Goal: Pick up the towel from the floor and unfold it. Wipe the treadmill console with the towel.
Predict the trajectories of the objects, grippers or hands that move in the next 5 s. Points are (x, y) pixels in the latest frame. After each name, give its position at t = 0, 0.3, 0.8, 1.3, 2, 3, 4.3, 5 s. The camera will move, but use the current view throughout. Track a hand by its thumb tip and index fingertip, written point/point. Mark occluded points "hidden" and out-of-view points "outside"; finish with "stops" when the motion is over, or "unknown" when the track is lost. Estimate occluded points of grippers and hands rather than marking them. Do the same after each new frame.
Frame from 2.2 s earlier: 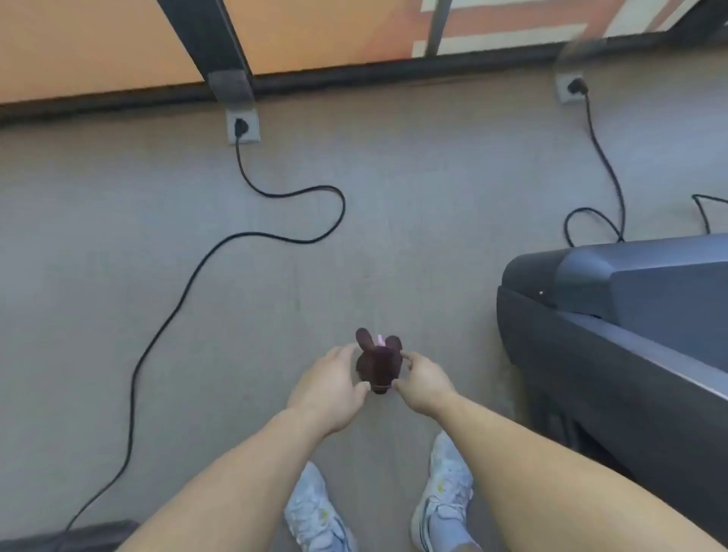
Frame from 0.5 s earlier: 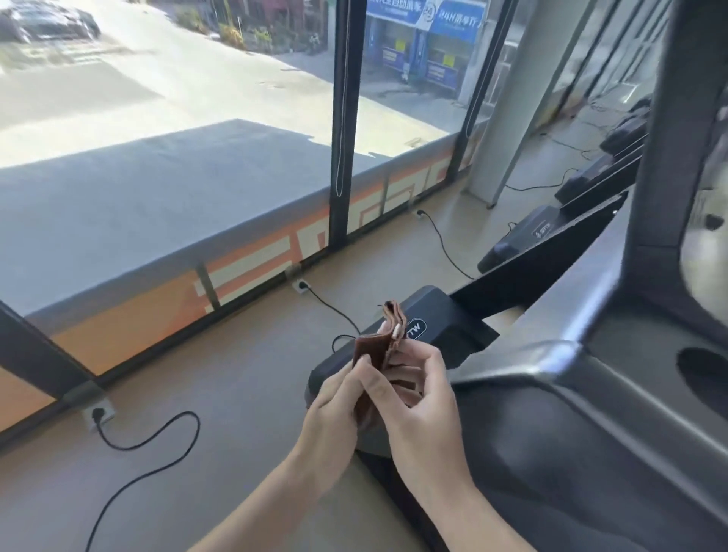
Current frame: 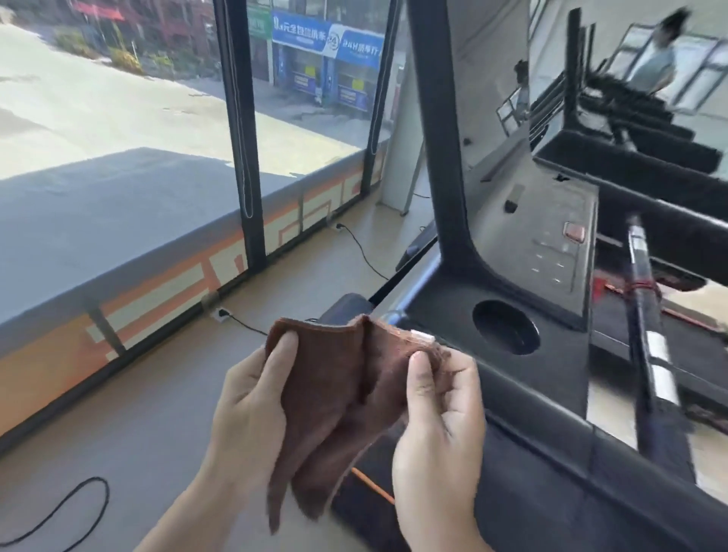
brown towel: (339, 404) (505, 401) (483, 379) (587, 394) (601, 419) (628, 421) (631, 429) (576, 401)
left hand: (292, 336)/(326, 354) (377, 217)/(398, 253) (437, 320)/(441, 298) (512, 373)/(512, 347) (489, 332)/(474, 293) (532, 430)/(498, 318) (561, 383)/(520, 321) (521, 347)/(496, 295)
right hand: (419, 358)/(409, 355) (681, 235)/(673, 239) (478, 336)/(487, 307) (540, 438)/(537, 375) (525, 349)/(510, 365) (513, 440)/(493, 343) (569, 425)/(526, 352) (505, 348)/(490, 346)

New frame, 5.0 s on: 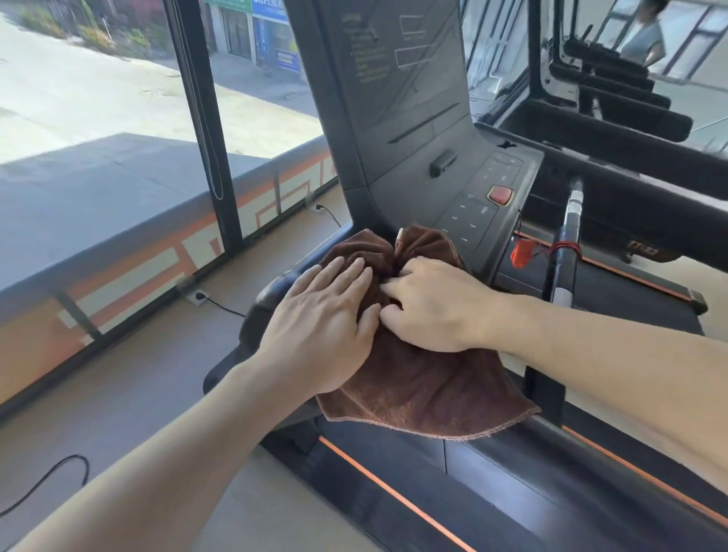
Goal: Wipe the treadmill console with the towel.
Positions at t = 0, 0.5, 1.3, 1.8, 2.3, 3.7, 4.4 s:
brown towel: (404, 339) (497, 416) outside (583, 533) outside outside outside
left hand: (380, 298)/(374, 252) (500, 443)/(491, 377) outside/(718, 511) (556, 515)/(529, 428) (681, 548)/(612, 450) outside/(681, 485) outside
right hand: (381, 302)/(383, 305) (507, 516)/(524, 418) outside outside/(563, 462) outside/(638, 471) outside/(682, 510) outside

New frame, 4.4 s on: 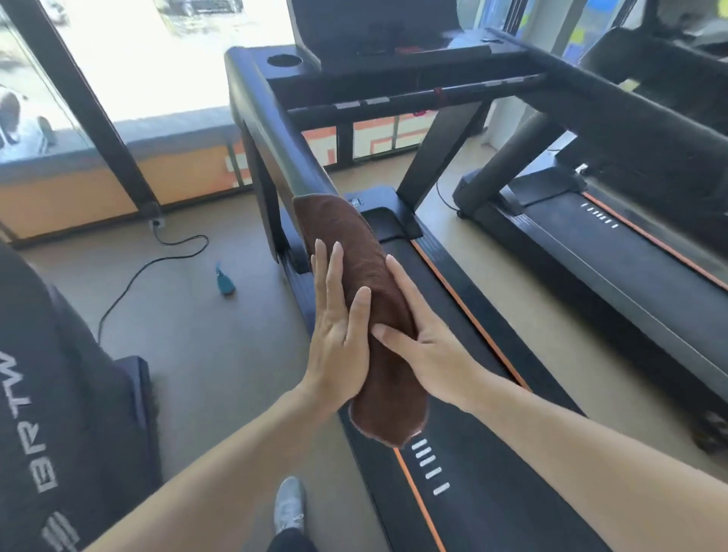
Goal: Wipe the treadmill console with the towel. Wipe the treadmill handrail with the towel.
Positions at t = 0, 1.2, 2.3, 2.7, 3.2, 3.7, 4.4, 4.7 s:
brown towel: (366, 307) (319, 204) (378, 60) (335, 102) (326, 122) (381, 116) (342, 124) (391, 104)
left hand: (362, 287)/(340, 243) (329, 151)/(322, 136) (350, 84)/(332, 67) (337, 105)/(329, 86) (333, 133)/(306, 119) (347, 127)/(328, 117) (336, 118)/(316, 106) (367, 104)/(354, 95)
right hand: (375, 329)/(384, 261) (332, 178)/(312, 222) (397, 52)/(394, 29) (353, 122)/(328, 103) (305, 112)/(294, 116) (371, 109)/(353, 114) (303, 95)/(308, 130) (367, 95)/(367, 129)

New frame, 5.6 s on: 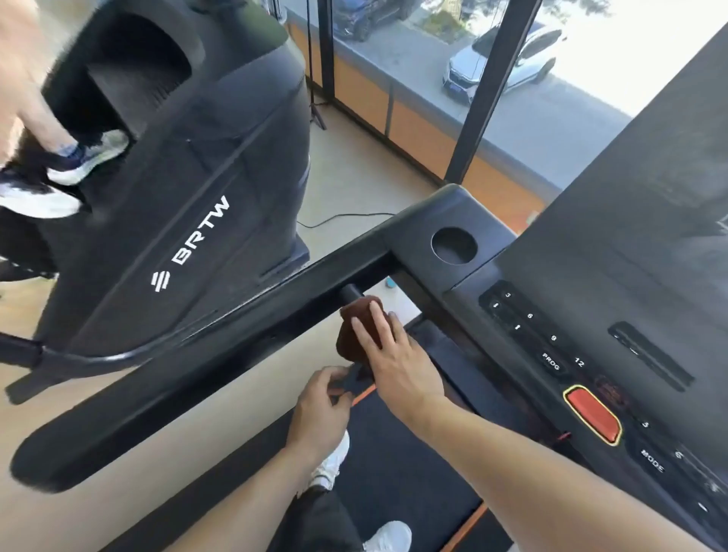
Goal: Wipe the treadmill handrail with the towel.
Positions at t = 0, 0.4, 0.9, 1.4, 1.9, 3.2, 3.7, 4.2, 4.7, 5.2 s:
brown towel: (366, 332) (373, 337) (432, 194) (421, 234) (424, 239) (443, 228) (441, 385) outside outside outside
left hand: (349, 389)/(352, 370) (352, 316)/(356, 308) (430, 164)/(430, 183) (397, 239)/(409, 213) (402, 253)/(421, 223) (420, 233)/(416, 204) (417, 310)/(423, 319) outside (553, 534)/(552, 526) (587, 515)/(566, 527)
right hand: (375, 365)/(359, 315) (383, 304)/(376, 295) (453, 181)/(469, 139) (424, 237)/(436, 239) (436, 248)/(438, 263) (436, 248)/(441, 231) (439, 398)/(442, 346) outside outside outside

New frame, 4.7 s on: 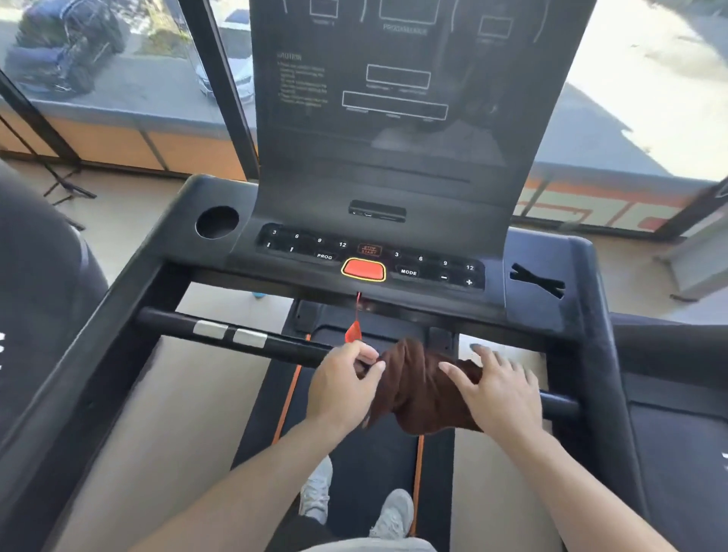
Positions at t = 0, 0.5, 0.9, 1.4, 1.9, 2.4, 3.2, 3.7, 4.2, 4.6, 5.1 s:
brown towel: (421, 387) (433, 371) (418, 377) (401, 377) (474, 391) (467, 393) (512, 397) (522, 403) (508, 453) outside outside
left hand: (380, 360)/(378, 356) (390, 332)/(389, 350) (366, 362)/(373, 349) (335, 384)/(339, 336) (346, 386)/(342, 333) (352, 386)/(346, 327) (428, 381)/(420, 350) (452, 404)/(457, 377) (467, 433)/(480, 418) outside outside
right hand: (449, 360)/(470, 353) (458, 360)/(461, 346) (458, 381)/(473, 336) (339, 375)/(351, 332) (430, 396)/(440, 357) (447, 399)/(453, 366) (511, 389)/(516, 379) (533, 407)/(503, 404) (529, 497)/(549, 466) outside outside

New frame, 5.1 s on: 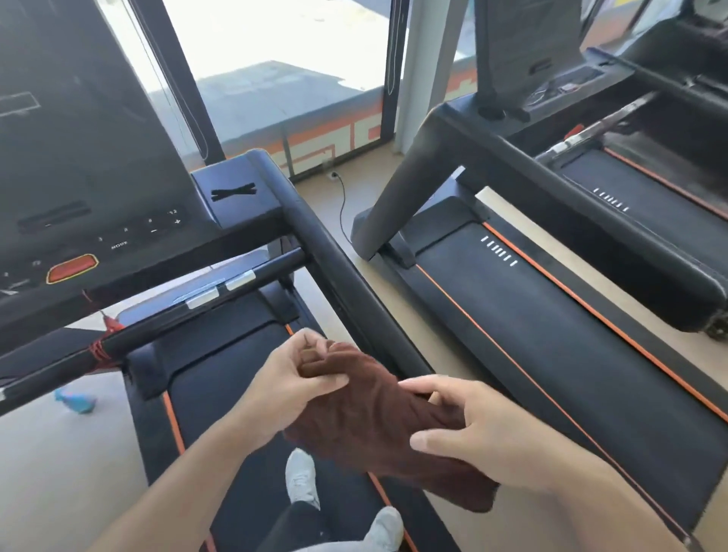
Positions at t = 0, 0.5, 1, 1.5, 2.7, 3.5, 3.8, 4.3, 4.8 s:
brown towel: (381, 423) (402, 386) (318, 279) (297, 245) (414, 418) (319, 277) (329, 281) (400, 366) (440, 428)
left hand: (346, 382)/(324, 365) (361, 368)/(356, 357) (283, 333)/(284, 328) (265, 368)/(267, 365) (382, 409)/(403, 415) (298, 301)/(297, 291) (310, 291)/(310, 282) (418, 393)/(405, 381) (440, 449)/(438, 454)
right hand: (410, 441)/(390, 392) (399, 415)/(430, 348) (318, 289)/(302, 264) (314, 222)/(313, 223) (410, 423)/(381, 380) (315, 259)/(304, 233) (351, 267)/(345, 267) (418, 377)/(409, 372) (446, 472)/(464, 419)

